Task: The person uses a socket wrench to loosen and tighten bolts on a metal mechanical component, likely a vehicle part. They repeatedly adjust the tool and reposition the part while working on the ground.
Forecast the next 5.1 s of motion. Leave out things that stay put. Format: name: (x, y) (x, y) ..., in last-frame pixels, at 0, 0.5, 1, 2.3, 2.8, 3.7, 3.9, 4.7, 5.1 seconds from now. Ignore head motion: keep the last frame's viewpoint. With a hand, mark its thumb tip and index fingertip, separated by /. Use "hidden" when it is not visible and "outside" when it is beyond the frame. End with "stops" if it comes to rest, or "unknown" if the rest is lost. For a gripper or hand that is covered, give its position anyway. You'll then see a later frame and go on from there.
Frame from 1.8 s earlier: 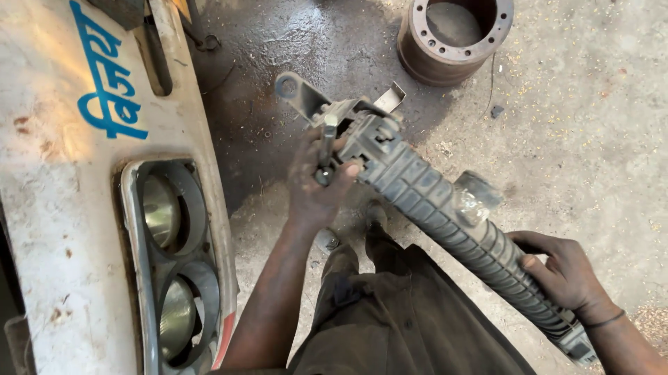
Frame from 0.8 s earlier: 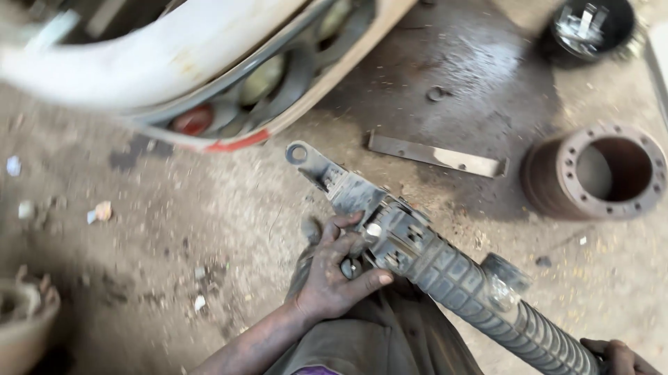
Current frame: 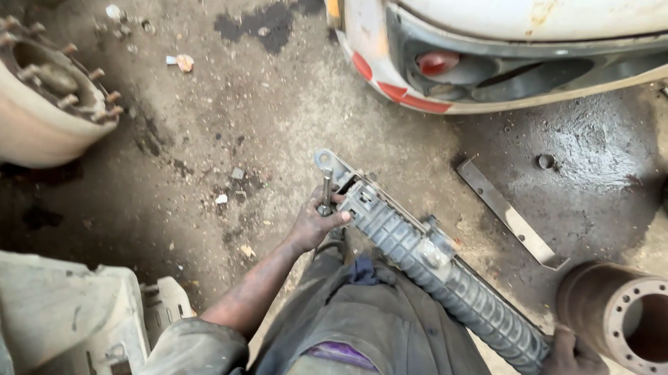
grey vehicle radiator with ribbed plastic tank: (430, 266) (418, 282) (353, 303) (361, 274) (363, 278) (358, 270) (359, 270) (365, 269) (365, 269)
L-shaped chrome socket wrench: (327, 187) (309, 204) (293, 239) (386, 219) (400, 217) (409, 204) (406, 202) (398, 193) (397, 194)
dark-handled screwdriver: (324, 209) (305, 229) (286, 259) (279, 204) (291, 200) (296, 199) (298, 197) hidden hidden
left hand: (347, 211)/(339, 198) (330, 226)/(322, 212) (300, 258)/(296, 228) (354, 208)/(339, 218) (357, 215)/(347, 215) (361, 203)/(346, 213) (362, 202)/(349, 213) (250, 217)/(279, 221) (277, 231)/(294, 231)
right hand: (555, 321)/(548, 322) (530, 291)/(541, 294) (314, 249)/(306, 227) (407, 241)/(402, 253) (405, 240)/(421, 245) (409, 220)/(422, 230) (402, 211)/(412, 219) (398, 192)/(394, 184) (390, 192)/(391, 192)

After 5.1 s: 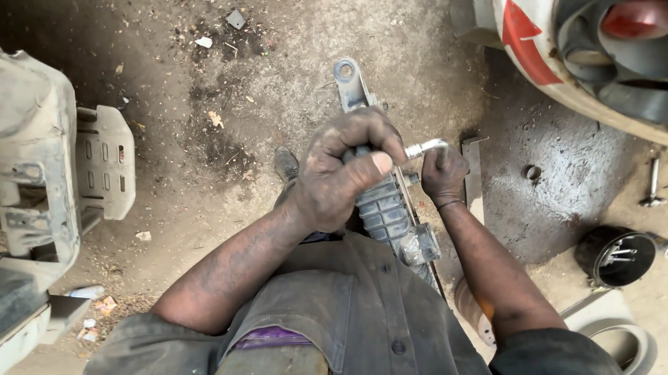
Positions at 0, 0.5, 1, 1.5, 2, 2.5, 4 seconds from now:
grey vehicle radiator with ribbed plastic tank: (400, 229) (400, 229) (400, 229) (400, 229) (399, 229) (404, 214) (396, 212)
L-shaped chrome socket wrench: (441, 153) (441, 156) (456, 174) (456, 175) (443, 179) (435, 175) (421, 159)
left hand: (386, 164)/(394, 170) (378, 173)/(395, 176) (367, 170)/(387, 172) (362, 175)/(380, 178) (370, 164)/(387, 172) (359, 147)/(376, 149) (391, 238)/(394, 232)
right hand: (434, 147)/(436, 148) (429, 154)/(433, 168) (453, 197)/(456, 208) (454, 202)/(463, 211) (428, 192)/(440, 215) (426, 174)/(434, 188) (406, 152)/(417, 163)

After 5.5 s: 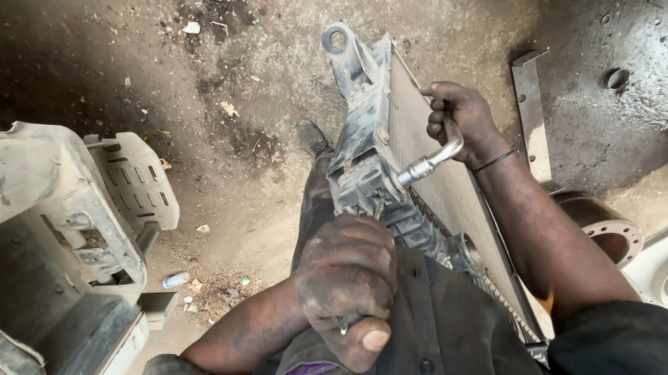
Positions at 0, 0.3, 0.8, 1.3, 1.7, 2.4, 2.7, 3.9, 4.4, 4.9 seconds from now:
grey vehicle radiator with ribbed plastic tank: (433, 219) (429, 225) (426, 232) (434, 245) (420, 247) stops
L-shaped chrome socket wrench: (453, 135) (456, 145) (445, 131) (463, 142) (527, 106) (467, 343) outside (402, 362) outside outside
dark-handled screwdriver: (369, 224) (367, 225) (335, 317) (348, 257) (391, 279) (416, 280) (401, 294) (387, 318) (393, 277) (388, 276)
left hand: (388, 329)/(381, 313) (359, 338)/(359, 312) (373, 323)/(366, 312) (385, 281)/(372, 267) (437, 324)/(422, 280) (460, 341)/(459, 273) (452, 355)/(448, 295) outside/(438, 311) (443, 326)/(411, 282) (430, 321)/(417, 277)
right hand: (438, 90)/(429, 94) (424, 99)/(421, 93) (419, 87)/(407, 90) (467, 118)/(450, 134) (544, 83)/(508, 107) outside/(492, 341) outside outside outside outside

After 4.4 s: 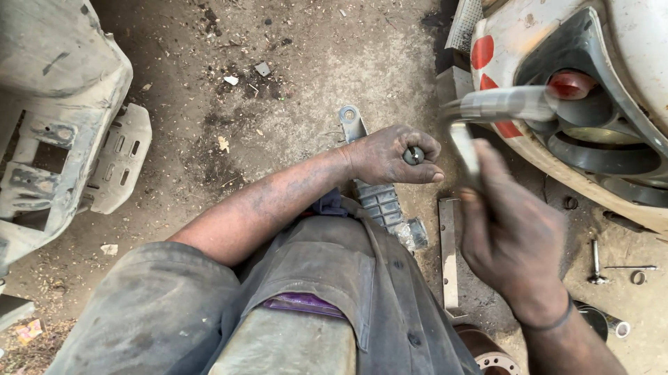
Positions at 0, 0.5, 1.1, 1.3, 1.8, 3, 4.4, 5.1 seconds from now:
grey vehicle radiator with ribbed plastic tank: (390, 217) (390, 217) (390, 217) (390, 217) (390, 217) (390, 217) (390, 217) (410, 219)
L-shaped chrome socket wrench: (464, 146) (435, 155) (469, 161) (426, 158) (465, 165) (431, 149) (441, 173) (444, 172)
left hand: (439, 183)/(417, 173) (431, 182)/(422, 170) (439, 182)/(409, 171) (435, 180)/(429, 169) (434, 179)/(410, 168) (435, 176)/(430, 165) (421, 130)/(398, 157) (432, 154)/(409, 173)
right hand: (459, 181)/(471, 138) (448, 186)/(453, 144) (448, 181)/(455, 143) (448, 195)/(451, 158) (447, 192)/(450, 158) (447, 179)/(450, 138) (441, 186)/(434, 181) (441, 179)/(427, 182)

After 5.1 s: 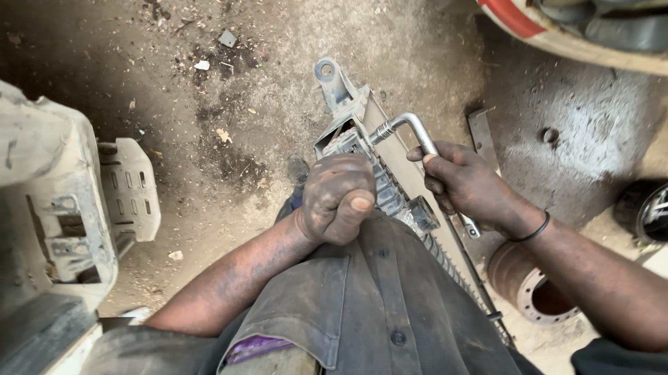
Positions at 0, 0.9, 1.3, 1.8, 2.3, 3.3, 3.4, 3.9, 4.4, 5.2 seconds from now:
grey vehicle radiator with ribbed plastic tank: (407, 203) (404, 212) (403, 210) (403, 210) (403, 210) (396, 192) (399, 189) (402, 190) (402, 200) (402, 200)
L-shaped chrome socket wrench: (429, 149) (425, 148) (424, 149) (422, 150) (423, 150) (387, 79) (387, 67) (377, 64) (438, 163) (438, 163)
left hand: (370, 194)/(359, 207) (371, 189)/(370, 194) (364, 210)/(365, 205) (374, 212)/(370, 207) (375, 204)/(366, 208) (378, 217)/(370, 211) (383, 198)/(377, 199) (377, 176)/(365, 189) (372, 172)/(361, 187) (375, 170)/(365, 183)
right hand: (426, 161)/(413, 164) (417, 161)/(431, 163) (415, 160)/(431, 165) (413, 160)/(429, 164) (414, 160)/(430, 165) (356, 61)/(369, 43) (349, 58)/(360, 21) (368, 38)/(360, 16) (433, 189)/(425, 177) (367, 72)/(382, 56)

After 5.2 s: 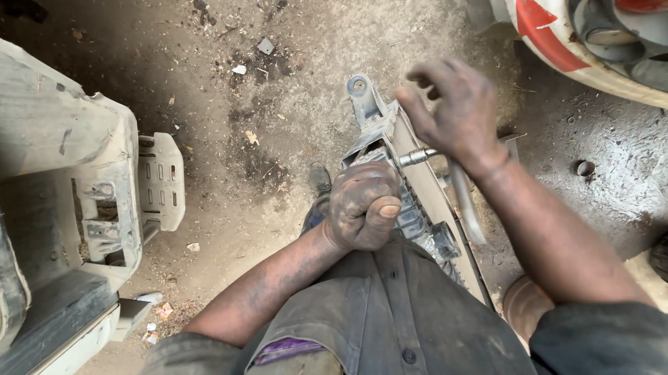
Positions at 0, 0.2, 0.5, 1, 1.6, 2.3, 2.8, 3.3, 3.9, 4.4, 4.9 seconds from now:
L-shaped chrome socket wrench: (462, 193) (467, 207) (432, 140) (425, 122) (456, 197) (469, 185) (471, 189) (466, 195) (488, 179) (365, 175) (295, 171)
dark-handled screwdriver: hidden hidden hidden hidden hidden (373, 196) (375, 178) (310, 146) (325, 189) (322, 188) hidden
left hand: (399, 200)/(388, 209) (397, 201)/(386, 209) (395, 201)/(387, 209) (393, 203)/(388, 206) (392, 201)/(389, 205) (405, 203)/(387, 208) (407, 171)/(392, 188) (274, 103)/(285, 130) (347, 186)/(345, 185) (340, 189)/(334, 162) (339, 188)/(338, 179)
right hand: (399, 98)/(416, 84) (432, 130)/(435, 125) (440, 118)/(422, 135) (419, 89)/(413, 91) (444, 210)/(446, 207) (452, 202)/(455, 191) (457, 201)/(459, 195) (454, 213)/(453, 206) (480, 188)/(480, 186) (350, 185)/(348, 175) (281, 167)/(288, 162)

